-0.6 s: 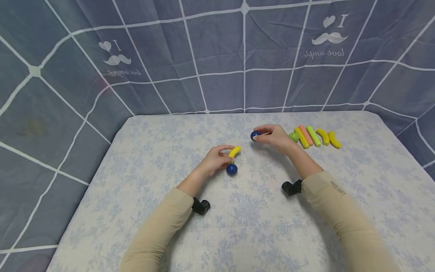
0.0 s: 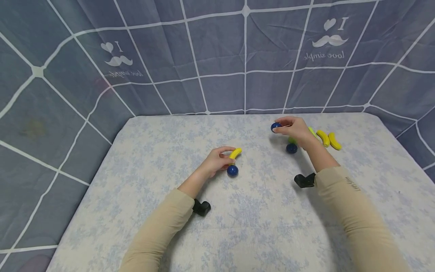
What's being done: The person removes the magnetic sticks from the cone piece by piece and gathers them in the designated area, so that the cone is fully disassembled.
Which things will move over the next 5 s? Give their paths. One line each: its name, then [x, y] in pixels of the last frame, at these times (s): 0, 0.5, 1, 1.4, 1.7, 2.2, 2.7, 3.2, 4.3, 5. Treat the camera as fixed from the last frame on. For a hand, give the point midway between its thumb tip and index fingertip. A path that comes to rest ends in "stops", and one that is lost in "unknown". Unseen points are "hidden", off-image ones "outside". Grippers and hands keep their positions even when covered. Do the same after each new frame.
dark blue magnetic ball: [276, 128] [283, 133] [283, 134] [282, 138] stops
curved yellow magnetic stick: [234, 155] [234, 155] [234, 156] [234, 156] [234, 156] [234, 155] [233, 154] [231, 151] [235, 147] [242, 149]
dark blue magnetic ball: [232, 171] [232, 171] [232, 171] [232, 172] [232, 172] [233, 171] [233, 171] [233, 167] [239, 164] [239, 166]
right hand: [272, 126] [279, 131] [279, 133] [278, 137] [278, 137] [278, 137] [276, 134] [259, 139] [238, 147] [242, 144]

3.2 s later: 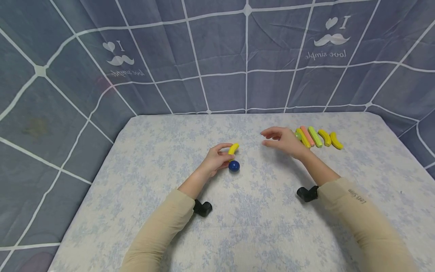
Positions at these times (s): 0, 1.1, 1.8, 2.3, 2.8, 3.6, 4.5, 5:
curved yellow magnetic stick: [232, 150] [236, 146] [243, 149] [248, 147] [257, 157] [265, 154] [305, 139] hidden
dark blue magnetic ball: [234, 166] [240, 163] [240, 165] [241, 160] [241, 162] [250, 158] [254, 147] [266, 149]
left hand: [232, 151] [234, 149] [239, 154] [240, 156] [243, 160] [250, 155] [253, 144] [265, 147]
right hand: [260, 139] [239, 146] [243, 143] [252, 142] [257, 158] [266, 154] [305, 140] unknown

